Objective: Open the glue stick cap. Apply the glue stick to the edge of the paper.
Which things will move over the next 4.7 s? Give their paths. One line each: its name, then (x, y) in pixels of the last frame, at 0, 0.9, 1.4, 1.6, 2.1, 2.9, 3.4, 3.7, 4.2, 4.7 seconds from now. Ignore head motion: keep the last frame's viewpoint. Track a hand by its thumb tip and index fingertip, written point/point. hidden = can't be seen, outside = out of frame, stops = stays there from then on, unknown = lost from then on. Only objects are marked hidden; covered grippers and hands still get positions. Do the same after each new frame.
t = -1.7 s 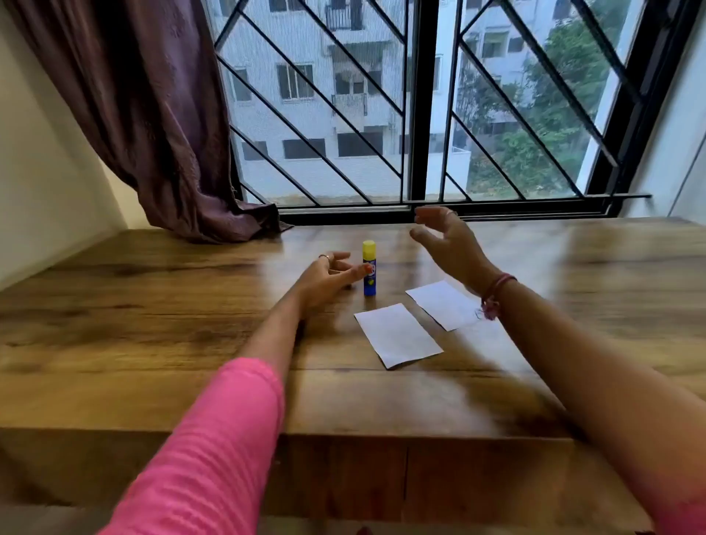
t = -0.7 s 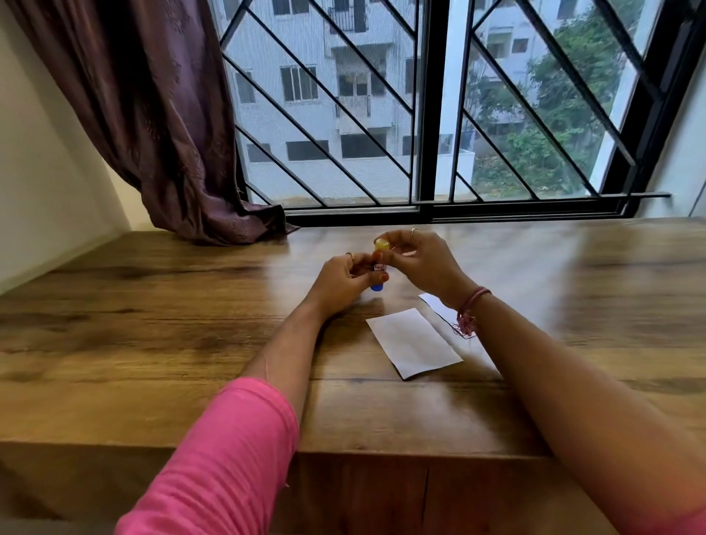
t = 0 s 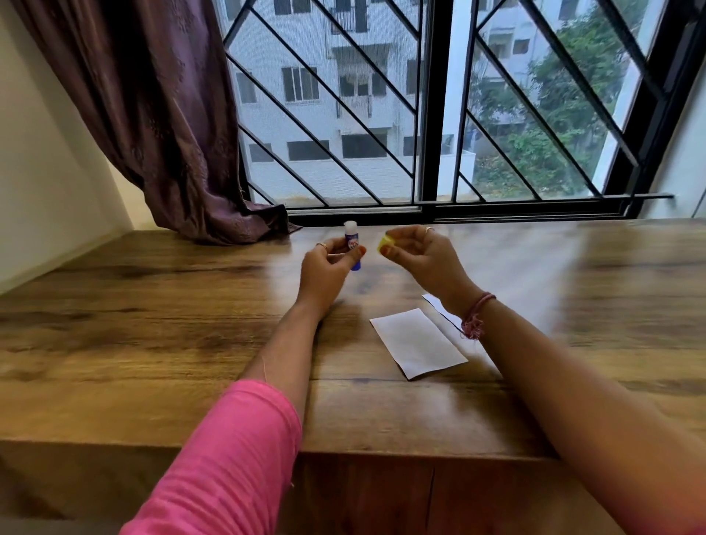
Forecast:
blue glue stick: (353, 246) (362, 228) (369, 227) (370, 229) (369, 226) (372, 228) (378, 231) stops
yellow glue stick cap: (386, 243) (372, 291) stops
left hand: (360, 249)/(352, 242) (368, 229)/(363, 225) (377, 230)/(371, 229) (380, 233)/(375, 231) (382, 232)/(374, 230) (382, 233)/(375, 231) (388, 234)/(381, 233) stops
right hand: (385, 251)/(389, 236) (373, 256)/(384, 240) (384, 247)/(376, 246) (394, 240)/(376, 253) (390, 240)/(378, 241) (387, 248)/(377, 244) (399, 237)/(387, 266) (391, 243)/(376, 249) (400, 237)/(384, 266) (389, 257)/(380, 252)

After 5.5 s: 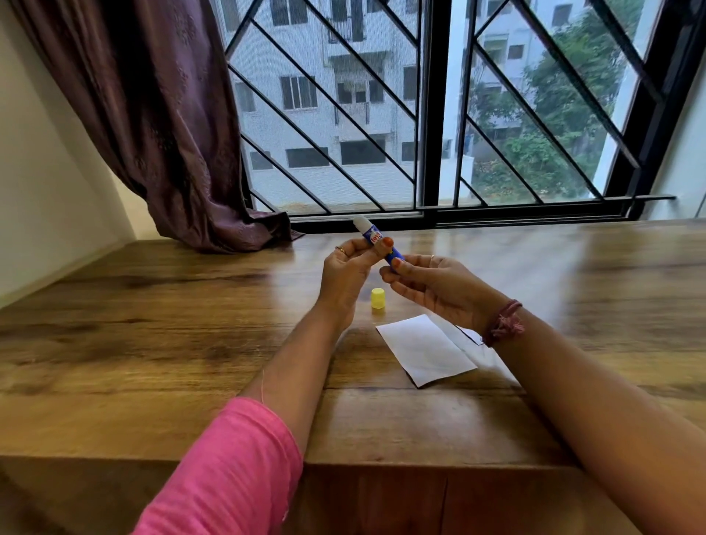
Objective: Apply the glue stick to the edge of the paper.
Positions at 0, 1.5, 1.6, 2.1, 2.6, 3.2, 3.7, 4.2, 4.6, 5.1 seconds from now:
blue glue stick: (378, 242) (436, 257) (439, 265) (438, 320) (439, 306) (427, 342) (426, 343) (425, 342) (426, 343) (430, 329)
small white paper sheet: (425, 350) (425, 350) (425, 350) (430, 365) (456, 385) stops
left hand: (386, 244)/(381, 243) (368, 304)/(359, 304) (365, 310)/(355, 310) (363, 309)/(368, 308) (391, 340)/(365, 337) (382, 368)/(373, 361) (372, 411)/(397, 403) (433, 496)/(425, 378) (453, 485)/(418, 385) (452, 478)/(418, 382)
right hand: (398, 264)/(386, 263) (442, 249)/(425, 257) (441, 258)/(430, 264) (422, 322)/(414, 330) (428, 310)/(424, 320) (413, 346)/(412, 349) (410, 350)/(412, 353) (408, 348)/(409, 350) (407, 350)/(409, 350) (415, 336)/(419, 341)

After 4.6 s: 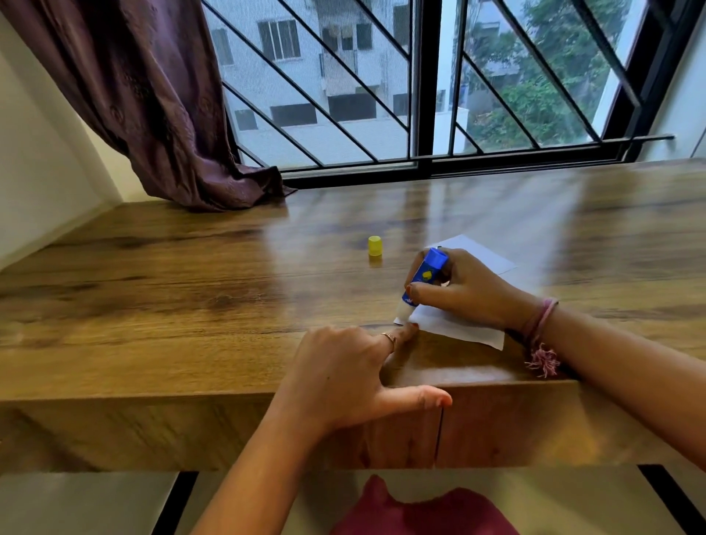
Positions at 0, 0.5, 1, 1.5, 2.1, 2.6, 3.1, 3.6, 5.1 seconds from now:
blue glue stick: (424, 281) (427, 269) (432, 263) (437, 258) (431, 259) (433, 256) (433, 255) (433, 255) (483, 263)
small white paper sheet: (452, 321) (452, 321) (452, 321) (452, 321) (452, 321) (452, 321) (452, 321) (452, 321) (438, 323)
left hand: (450, 399)/(417, 320) (450, 393)/(416, 317) (451, 396)/(420, 313) (452, 397)/(422, 315) (452, 395)/(422, 315) (452, 399)/(422, 315) (452, 399)/(422, 315) (457, 396)/(422, 319) (426, 320)/(397, 301)
right hand: (406, 289)/(407, 290) (413, 276)/(416, 282) (415, 268)/(420, 276) (420, 264)/(427, 271) (420, 269)/(424, 266) (421, 265)/(426, 259) (421, 263)/(427, 259) (421, 266)/(430, 263) (467, 267)/(452, 271)

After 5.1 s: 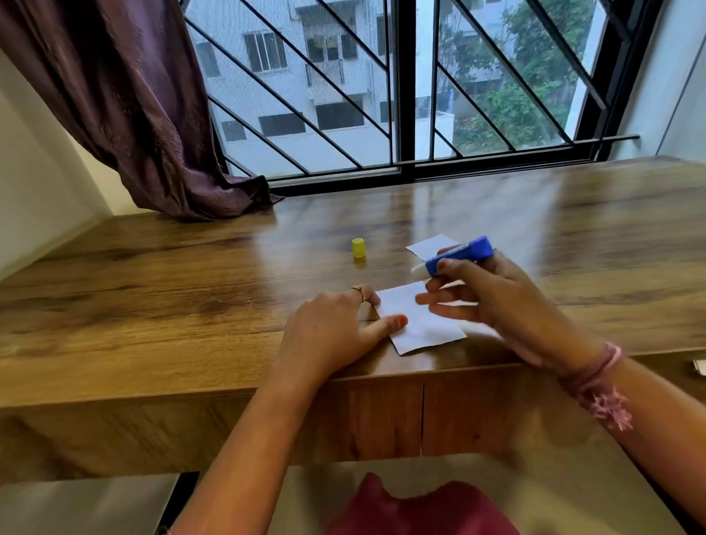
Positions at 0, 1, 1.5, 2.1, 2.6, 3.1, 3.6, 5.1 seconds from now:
blue glue stick: (453, 258) (447, 261) (449, 260) (450, 266) (450, 271) (451, 271) (452, 277) (455, 289)
right hand: (439, 262)/(426, 266) (438, 269)/(437, 266) (440, 268)/(441, 269) (439, 273)/(443, 276) (442, 278)/(441, 276) (443, 279)/(441, 277) (448, 283)/(439, 282) (451, 298)/(439, 294)

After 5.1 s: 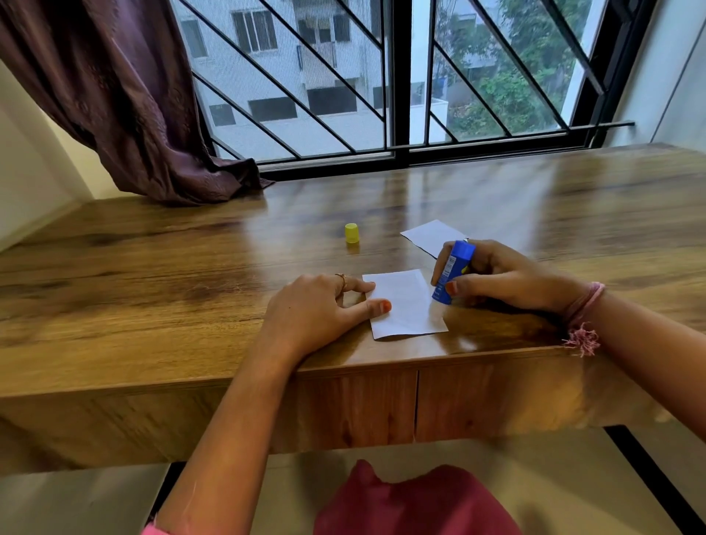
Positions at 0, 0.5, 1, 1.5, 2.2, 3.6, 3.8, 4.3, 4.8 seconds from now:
blue glue stick: (451, 275) (451, 275) (450, 276) (495, 211) (488, 253) (471, 264) (475, 262) (472, 266) (465, 272)
left hand: (390, 300)/(375, 282) (391, 298)/(375, 280) (390, 299)/(374, 283) (388, 299)/(371, 283) (373, 289)/(392, 275) (385, 293)/(401, 290) stops
right hand: (447, 284)/(435, 280) (448, 285)/(434, 281) (444, 288)/(433, 282) (490, 215)/(478, 213) (475, 256)/(469, 260) (455, 268)/(463, 267) (459, 265)/(466, 266) (457, 267)/(465, 270) (450, 275)/(455, 275)

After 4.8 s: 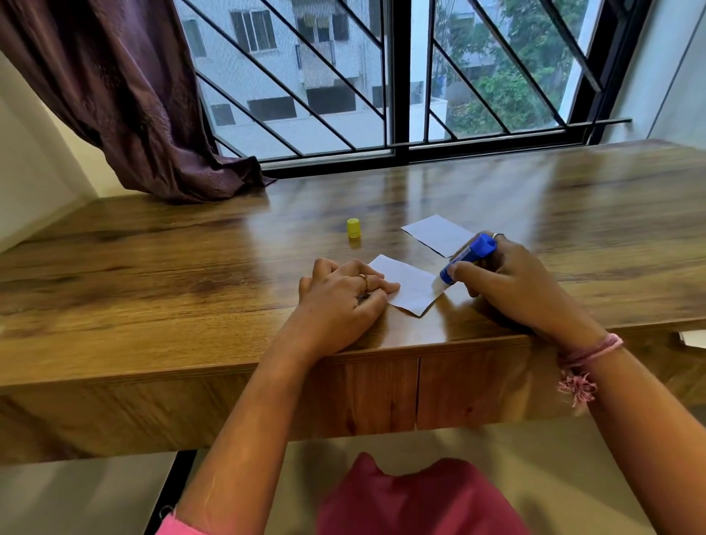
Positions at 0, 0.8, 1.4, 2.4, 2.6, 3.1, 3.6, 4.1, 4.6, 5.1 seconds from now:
blue glue stick: (464, 263) (457, 269) (453, 274) (448, 280) (448, 279) (524, 226) (507, 234) (508, 235) (507, 235) (474, 239)
left hand: (385, 285)/(401, 281) (385, 284)/(401, 281) (385, 284)/(401, 281) (386, 284)/(401, 281) (385, 285)/(401, 281) (390, 284)/(403, 280) (377, 266)/(397, 254) (397, 268)/(412, 283) (394, 255)/(398, 236) (398, 273)/(402, 262)
right hand: (449, 266)/(455, 266) (443, 274)/(445, 273) (441, 279)/(443, 276) (436, 285)/(439, 282) (435, 285)/(438, 281) (514, 226)/(502, 229) (499, 232)/(494, 236) (500, 232)/(494, 235) (498, 232)/(495, 233) (464, 231)/(459, 237)

